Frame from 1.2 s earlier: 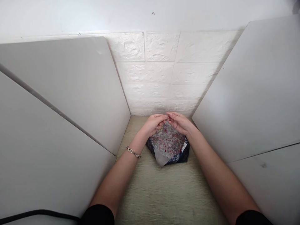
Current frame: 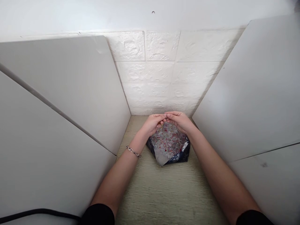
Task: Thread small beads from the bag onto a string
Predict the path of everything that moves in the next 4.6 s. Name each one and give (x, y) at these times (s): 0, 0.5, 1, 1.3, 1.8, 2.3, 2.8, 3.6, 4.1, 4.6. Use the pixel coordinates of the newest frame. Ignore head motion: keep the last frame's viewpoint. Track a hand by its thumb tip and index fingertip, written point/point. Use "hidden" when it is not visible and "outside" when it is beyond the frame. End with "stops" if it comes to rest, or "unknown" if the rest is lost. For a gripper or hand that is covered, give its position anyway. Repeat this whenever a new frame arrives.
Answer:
left hand: (168, 116)/(167, 119) (169, 115)/(168, 117) (166, 115)/(168, 112) (162, 111)/(163, 108) (160, 109)/(161, 107) (165, 112)/(166, 114) (168, 114)/(169, 115) (166, 114)/(166, 115) (167, 115)/(168, 116) (169, 116)/(169, 117)
right hand: (167, 115)/(165, 114) (168, 112)/(166, 117) (172, 110)/(167, 111) (175, 107)/(170, 108) (172, 108)/(170, 111) (167, 114)/(165, 116) (167, 112)/(164, 115) (166, 114)/(162, 114) (168, 112)/(164, 114) (168, 111)/(165, 113)

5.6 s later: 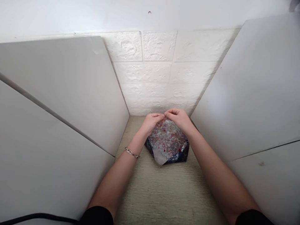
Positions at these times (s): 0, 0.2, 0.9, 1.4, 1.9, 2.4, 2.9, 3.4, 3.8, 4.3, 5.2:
thin string of small beads: (161, 122) (162, 122) (161, 122) (161, 122) (160, 120) (163, 120) (163, 120) (164, 121) (164, 121) (164, 120) (166, 118)

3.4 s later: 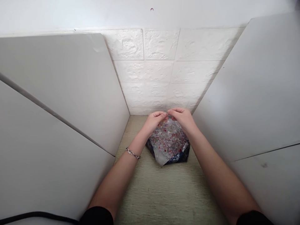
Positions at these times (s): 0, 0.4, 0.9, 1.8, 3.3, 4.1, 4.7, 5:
thin string of small beads: (165, 121) (165, 121) (165, 120) (167, 118) (164, 111) (165, 118) (165, 120) (166, 116)
left hand: (168, 114)/(168, 117) (168, 114)/(169, 117) (168, 115)/(169, 118) (170, 112)/(170, 112) (146, 105)/(146, 107) (157, 106)/(157, 109) (166, 110)/(164, 112) (166, 110)/(164, 113)
right hand: (168, 111)/(167, 113) (167, 112)/(165, 114) (167, 112)/(165, 115) (170, 109)/(168, 112) (184, 104)/(185, 109) (173, 105)/(173, 109) (166, 110)/(165, 112) (168, 109)/(167, 112)

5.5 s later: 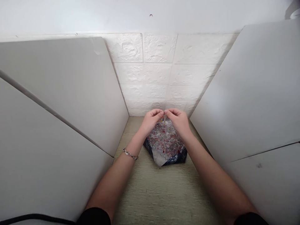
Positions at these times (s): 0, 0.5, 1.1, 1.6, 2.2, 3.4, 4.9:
thin string of small beads: (165, 119) (164, 119) (170, 118) (170, 118) (168, 120) (159, 115) (162, 124)
left hand: (166, 112)/(165, 115) (167, 113)/(165, 115) (170, 118)/(169, 118) (171, 119)/(168, 117) (169, 118)/(170, 117) (158, 109)/(157, 111) (164, 115)/(162, 116)
right hand: (166, 111)/(164, 113) (165, 112)/(164, 113) (172, 107)/(170, 110) (172, 107)/(171, 110) (169, 108)/(168, 112) (162, 115)/(162, 117) unknown

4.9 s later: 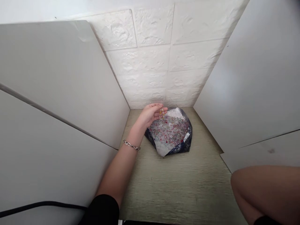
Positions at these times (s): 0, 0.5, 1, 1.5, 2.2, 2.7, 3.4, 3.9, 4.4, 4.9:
thin string of small beads: (162, 114) (162, 111) (158, 110) (157, 109) (159, 112) (160, 111) (160, 111) (161, 111) (160, 112) (166, 110)
left hand: (163, 105)/(162, 106) (164, 105)/(163, 107) (158, 100)/(158, 102) (158, 101)/(158, 103) (160, 102)/(160, 104) (163, 103)/(163, 105) (163, 104)/(162, 105) (162, 102)/(162, 105) (163, 103)/(163, 105) (168, 109)/(168, 109)

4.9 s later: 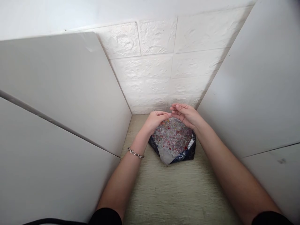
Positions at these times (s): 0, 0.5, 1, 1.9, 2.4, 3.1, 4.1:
left hand: (172, 115)/(172, 116) (172, 115)/(172, 117) (172, 115)/(172, 116) (172, 114)/(172, 116) (172, 115)/(171, 117) (172, 116)/(171, 119) (165, 116)/(172, 111)
right hand: (175, 106)/(173, 106) (175, 105)/(172, 107) (175, 105)/(171, 107) (174, 107)/(171, 107) (172, 110)/(170, 110) (171, 110)/(169, 111) (170, 109)/(165, 110)

